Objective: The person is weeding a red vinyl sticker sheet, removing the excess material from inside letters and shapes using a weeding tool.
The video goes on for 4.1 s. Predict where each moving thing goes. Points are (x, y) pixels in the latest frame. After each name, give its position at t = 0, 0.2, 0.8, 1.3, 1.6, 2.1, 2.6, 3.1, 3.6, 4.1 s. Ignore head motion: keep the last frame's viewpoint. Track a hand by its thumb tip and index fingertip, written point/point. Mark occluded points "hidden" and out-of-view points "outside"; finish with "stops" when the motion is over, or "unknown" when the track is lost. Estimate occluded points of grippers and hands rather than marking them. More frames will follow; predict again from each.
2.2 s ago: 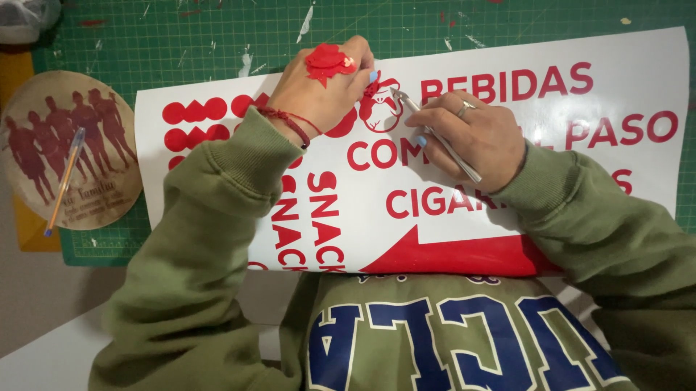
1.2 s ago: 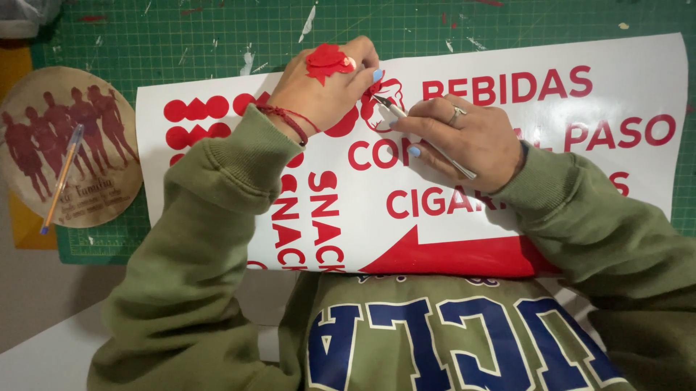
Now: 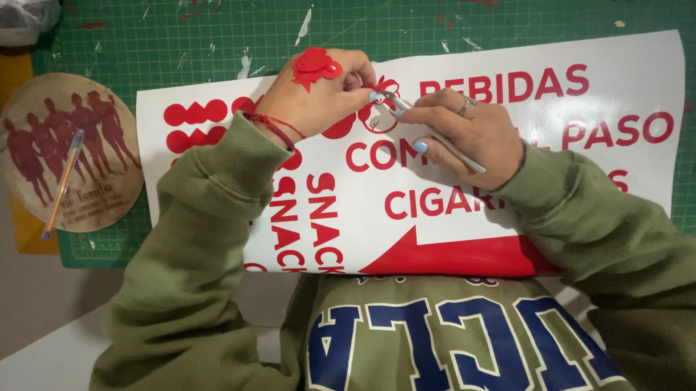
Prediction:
silver craft knife: (433, 133) (440, 138) (436, 138) (439, 139) (440, 130) (441, 125) (447, 131) (444, 132) (444, 134) (434, 135)
clump of red vinyl scraps: (315, 67) (315, 65) (313, 68) (316, 71) (329, 73) (333, 73) (326, 62) (326, 65) (324, 68) (321, 75)
left hand: (367, 89)/(369, 90) (363, 85)/(369, 91) (357, 81)/(359, 93) (364, 84)/(373, 84) (377, 89)/(376, 88) (385, 97)/(384, 84) (372, 70)/(371, 74) (376, 70)/(373, 78) (377, 77)/(374, 78) (376, 83)/(369, 80)
right hand: (424, 143)/(407, 117) (429, 140)/(415, 123) (433, 137)/(412, 125) (429, 139)/(413, 125) (429, 132)/(411, 112) (429, 127)/(413, 107) (435, 127)/(418, 116) (437, 124)/(418, 118) (441, 122)/(417, 121) (425, 130)/(413, 124)

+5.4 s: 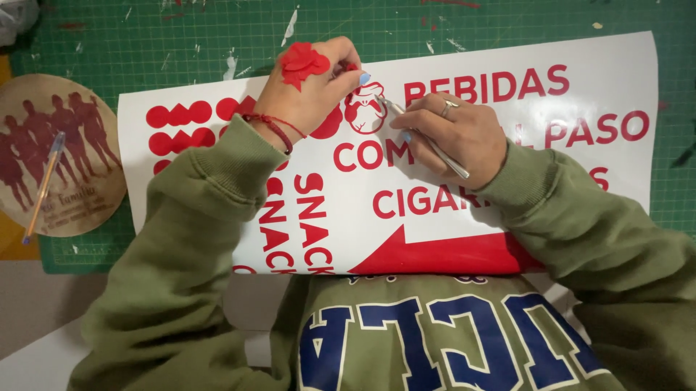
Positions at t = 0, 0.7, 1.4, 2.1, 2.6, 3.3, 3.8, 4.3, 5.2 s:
silver craft knife: (424, 138) (424, 136) (424, 137) (424, 136) (425, 136) (408, 161) (411, 160) (444, 121) (479, 87)
clump of red vinyl scraps: (302, 63) (276, 77) (267, 87) (257, 102) (259, 119) (280, 124) (280, 124) (257, 111) (314, 128)
left hand: (359, 70)/(351, 80) (336, 79)/(335, 81) (330, 89)/(330, 92) (330, 100)/(329, 103) (334, 116)/(332, 119) (336, 114)/(331, 115) (328, 108)/(325, 113) (339, 91)/(337, 94) (392, 130)/(387, 66)
right hand: (417, 130)/(403, 122) (418, 131)/(402, 121) (417, 129)/(403, 121) (417, 129)/(404, 121) (417, 130)/(404, 122) (396, 166)/(384, 148) (400, 161)/(386, 145) (437, 142)/(415, 114) (434, 103)/(445, 93)

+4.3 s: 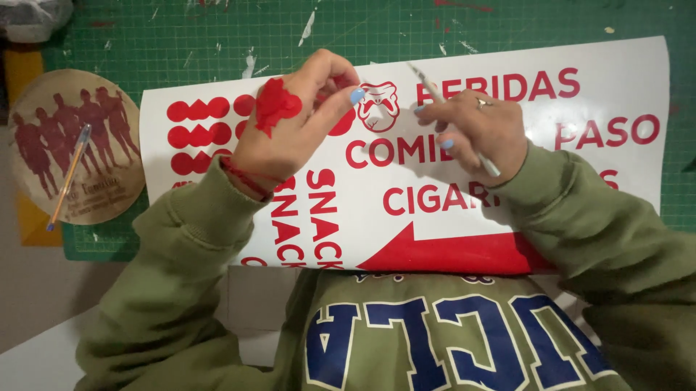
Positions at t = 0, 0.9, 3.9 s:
silver craft knife: (455, 121) (490, 88) hidden
clump of red vinyl scraps: (276, 105) (329, 124) (364, 196)
left hand: (354, 88)/(352, 91) (404, 127)/(401, 66) (403, 216)/(417, 157)
right hand: (447, 140)/(426, 114) (446, 102)/(456, 93) outside

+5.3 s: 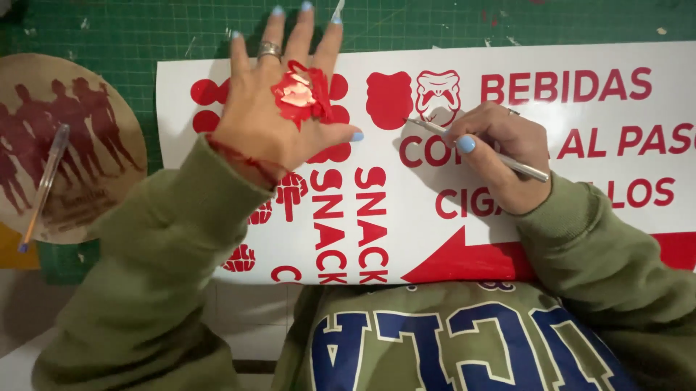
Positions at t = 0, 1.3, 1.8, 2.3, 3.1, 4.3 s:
silver craft knife: (478, 149) (492, 148) (489, 145) (482, 144) (472, 151) (493, 136)
clump of red vinyl scraps: (302, 93) (299, 80) (305, 78) (306, 76) (364, 113) (361, 80)
left hand: (361, 134)/(335, 23) (363, 95)/(337, 34) (365, 84)/(344, 3) (364, 86)/(345, 5) (376, 132)/(386, 101) (379, 98)/(382, 119)
right hand: (467, 136)/(452, 141) (483, 126)/(464, 140) (478, 124)/(462, 135) (470, 126)/(453, 132) (457, 140)/(442, 135) (473, 115)/(455, 120)

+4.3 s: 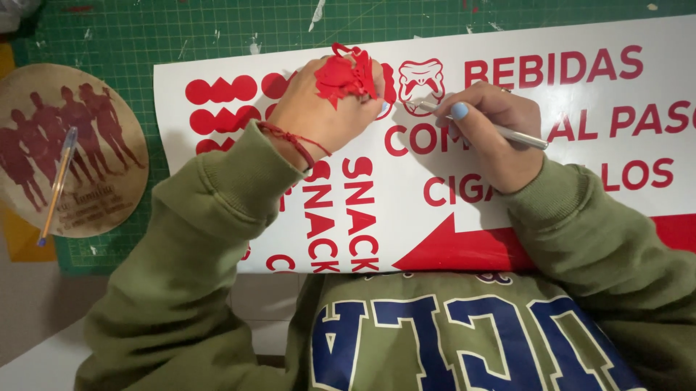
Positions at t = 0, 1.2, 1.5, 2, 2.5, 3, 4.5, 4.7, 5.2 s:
silver craft knife: (478, 124) (450, 137) (442, 135) (441, 131) (447, 137) (445, 139) (436, 139) (439, 140) (429, 140)
clump of red vinyl scraps: (346, 75) (328, 60) (329, 61) (324, 73) (324, 67) stops
left hand: (365, 92)/(369, 112) (363, 83)/(363, 92) (364, 82)/(364, 90) (351, 91)/(351, 106) (359, 89)/(362, 99) (358, 88)/(360, 97) (357, 83)/(357, 92) stops
right hand: (457, 104)/(441, 110) (439, 128)/(420, 124) (429, 134)/(413, 121) (428, 131)/(413, 114) (436, 130)/(417, 122) (434, 134)/(415, 125) (427, 138)/(407, 121) (427, 139)/(409, 125) (425, 143)/(402, 122)

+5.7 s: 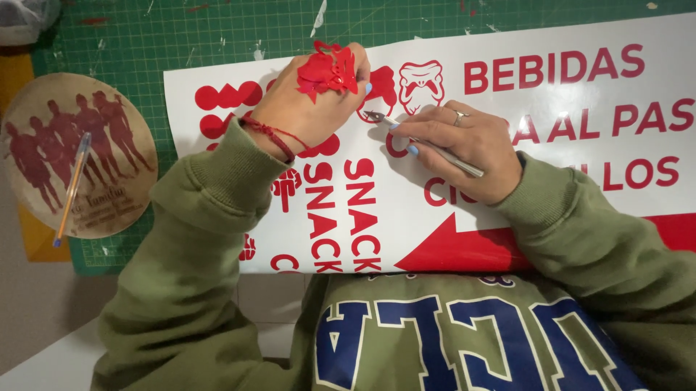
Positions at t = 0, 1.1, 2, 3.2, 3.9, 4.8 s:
silver craft knife: (424, 143) (460, 138) stops
clump of red vinyl scraps: (327, 70) (323, 52) (330, 69) (343, 78) (345, 80) (337, 72)
left hand: (352, 81)/(355, 87) (360, 78)/(369, 80) (381, 95)/(374, 93) (374, 85)/(386, 97) (374, 87)/(387, 103) (375, 82)/(378, 89)
right hand: (420, 144)/(398, 129) (456, 131)/(430, 126) (451, 133)/(427, 124) stops

